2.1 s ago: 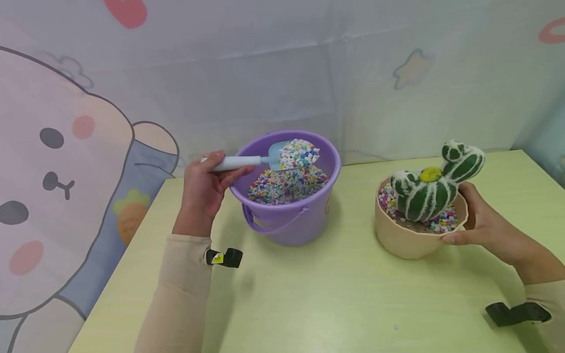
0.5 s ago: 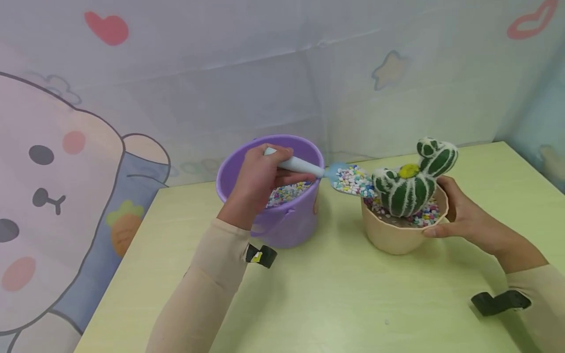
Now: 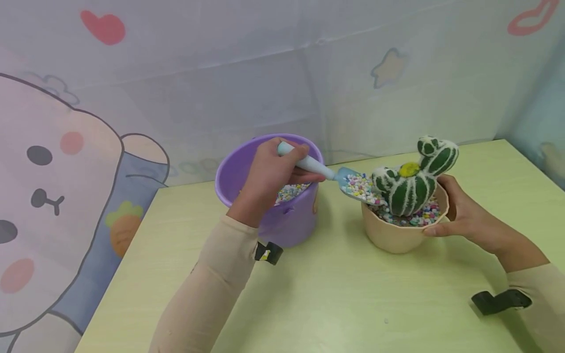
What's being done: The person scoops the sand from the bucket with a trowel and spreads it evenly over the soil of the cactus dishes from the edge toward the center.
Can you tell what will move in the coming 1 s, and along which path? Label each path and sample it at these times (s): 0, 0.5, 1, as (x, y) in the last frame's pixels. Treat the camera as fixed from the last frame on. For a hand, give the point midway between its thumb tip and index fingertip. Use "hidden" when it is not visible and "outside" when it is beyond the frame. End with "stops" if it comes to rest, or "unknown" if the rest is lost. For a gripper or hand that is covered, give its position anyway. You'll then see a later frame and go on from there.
left hand: (304, 155) (310, 150) (320, 149)

